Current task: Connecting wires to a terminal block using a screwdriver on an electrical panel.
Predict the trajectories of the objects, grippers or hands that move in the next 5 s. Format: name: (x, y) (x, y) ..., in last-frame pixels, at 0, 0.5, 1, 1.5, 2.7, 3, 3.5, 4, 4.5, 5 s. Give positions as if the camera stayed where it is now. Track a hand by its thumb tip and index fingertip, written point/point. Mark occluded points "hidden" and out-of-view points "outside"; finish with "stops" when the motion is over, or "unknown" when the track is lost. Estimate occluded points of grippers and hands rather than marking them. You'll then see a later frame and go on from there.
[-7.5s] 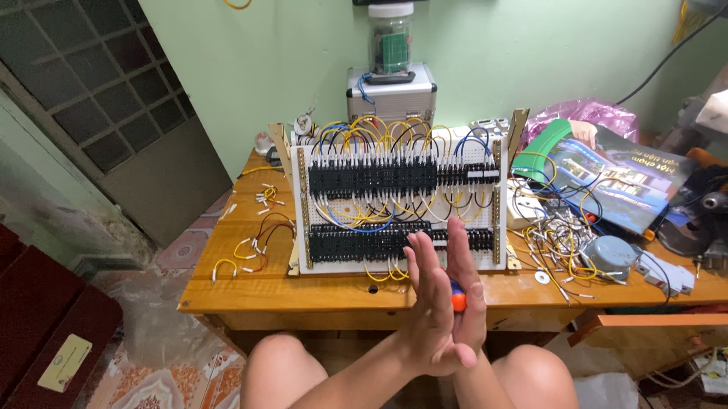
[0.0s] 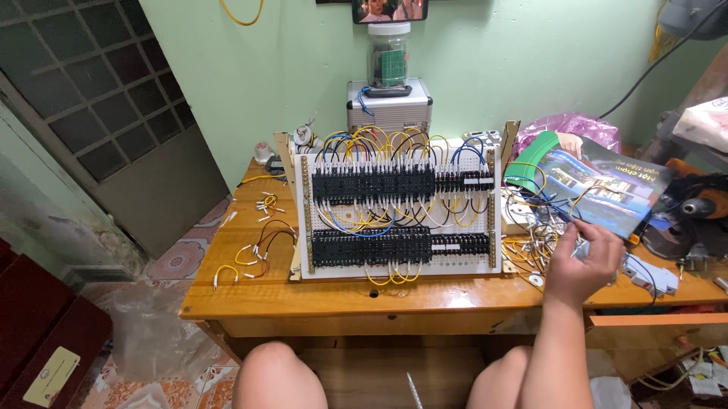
orange and blue screwdriver: hidden hidden (379, 369) (383, 291) (344, 292) (373, 298) (367, 287) (350, 265) (360, 266) (365, 285)
short black wire with white ferrules: (565, 222) (548, 221) (545, 225) (418, 278) (394, 274) (414, 310) (407, 297) (403, 296) (399, 284) (400, 284)
right hand: (575, 225)/(576, 224) (548, 223)/(549, 220) (547, 229)/(549, 226) (422, 286)/(425, 282) (440, 276)/(440, 289) (439, 276)/(450, 292) (380, 308)/(381, 288) (392, 288)/(393, 288) (383, 277)/(381, 279) (392, 278)/(385, 280)

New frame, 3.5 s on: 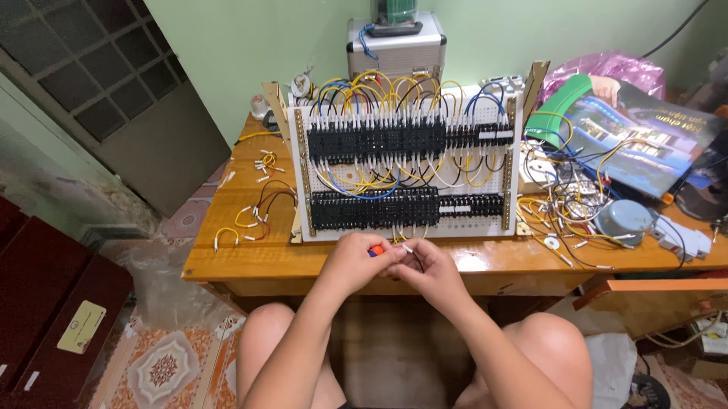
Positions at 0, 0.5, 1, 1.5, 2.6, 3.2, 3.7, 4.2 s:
orange and blue screwdriver: (374, 250) (355, 228) (365, 231) (370, 251) (390, 251) (386, 254) (401, 254) (385, 246)
short black wire with white ferrules: (416, 260) (412, 258) (408, 246) stops
left hand: (401, 251)/(397, 258) (361, 241)/(369, 196) (374, 232)/(365, 223) (391, 244)/(388, 233) (396, 258)/(396, 213) (403, 244)/(396, 219) (411, 271)/(433, 251) (410, 254)/(400, 253)
right hand: (387, 271)/(389, 250) (400, 250)/(402, 250) (391, 239)/(390, 240) (401, 239)/(394, 242) (397, 240)/(389, 242) (394, 245)/(388, 246) (397, 246)/(390, 248) (399, 248)/(389, 245)

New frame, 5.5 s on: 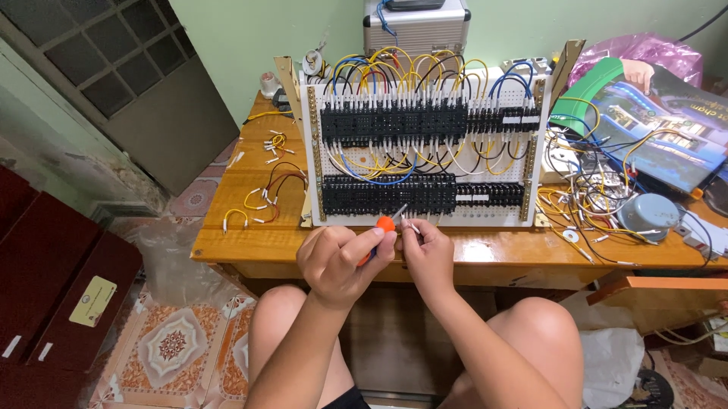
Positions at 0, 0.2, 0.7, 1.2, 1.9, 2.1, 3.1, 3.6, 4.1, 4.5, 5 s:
orange and blue screwdriver: (382, 227) (385, 225) (386, 224) (387, 229) (385, 227) (386, 227) (391, 228) (419, 238) (409, 242) (400, 242) (400, 240)
left hand: (390, 235)/(384, 233) (392, 230)/(388, 228) (392, 230)/(390, 228) (394, 235)/(391, 234) (390, 232)/(386, 231) (392, 233)/(387, 230) (404, 239)/(404, 236) (425, 249)/(450, 249) (416, 257)/(435, 256) (418, 258)/(423, 251) (423, 264)/(420, 249)
right hand: (406, 225)/(397, 231) (405, 225)/(396, 228) (405, 226)/(397, 228) (405, 231)/(398, 229) (403, 226)/(398, 230) (406, 223)/(400, 228) (404, 220)/(404, 220) (407, 237)/(408, 223) (407, 240)/(406, 225) (409, 229)/(403, 228) (426, 229)/(407, 231)

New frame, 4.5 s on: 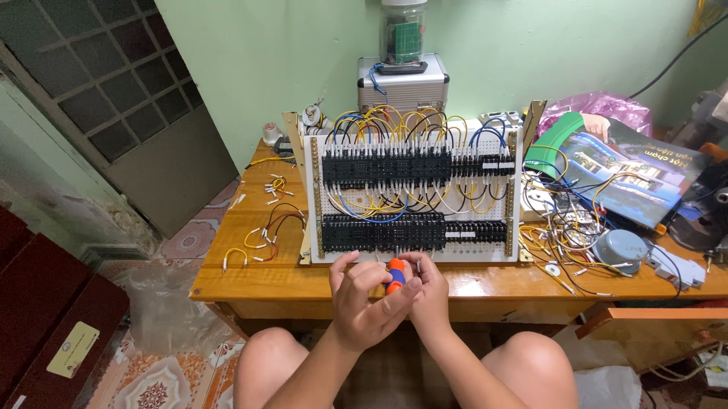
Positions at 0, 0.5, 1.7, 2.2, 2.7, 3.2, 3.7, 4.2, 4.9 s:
orange and blue screwdriver: (396, 273) (396, 271) (402, 274) (394, 278) (402, 265) (390, 276) (436, 265) (454, 256) (471, 267)
short black wire with white ferrules: (414, 269) hidden (417, 274) (416, 271) (418, 271) (421, 289) (441, 284) hidden hidden
left hand: (413, 288)/(418, 281) (417, 294)/(414, 279) (405, 300)/(418, 285) (396, 291)/(411, 277) (404, 293)/(409, 278) (408, 291)/(400, 272) (442, 283)/(437, 259) (469, 291)/(477, 275) (479, 289)/(497, 251)
right hand: (403, 263)/(397, 262) (419, 263)/(402, 266) (396, 268)/(403, 266) (395, 265)/(401, 266) (409, 263)/(404, 267) (444, 260)/(442, 251) (438, 255)/(442, 253) (441, 257)/(443, 252) (451, 257)/(443, 260)

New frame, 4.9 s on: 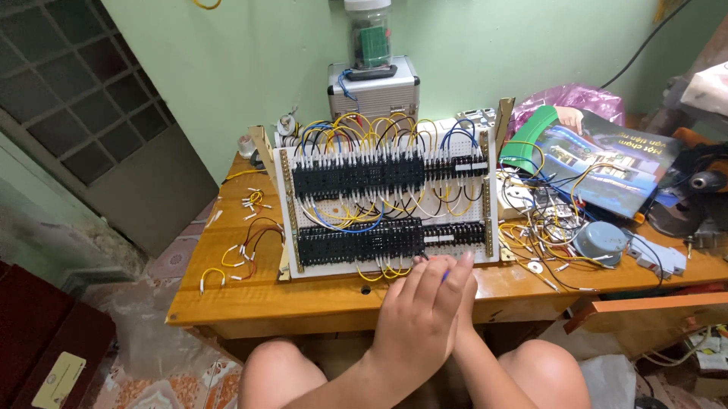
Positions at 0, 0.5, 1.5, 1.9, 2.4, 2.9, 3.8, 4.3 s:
orange and blue screwdriver: (445, 275) (428, 274) (429, 277) (443, 283) (443, 285) (433, 265) (441, 277) (427, 272)
left hand: (454, 298)/(469, 258) (449, 315)/(453, 264) (452, 297)/(456, 267) (460, 287)/(474, 274) (459, 317)/(480, 276) (442, 281)/(458, 283) (459, 304)/(468, 261) (445, 312)/(448, 255)
right hand: (432, 262)/(424, 265) (447, 261)/(427, 260) (434, 272)/(425, 267) (427, 273)/(422, 272) (431, 268)/(426, 273) (425, 263)/(421, 267) (431, 267)/(424, 274) (434, 260)/(427, 274)

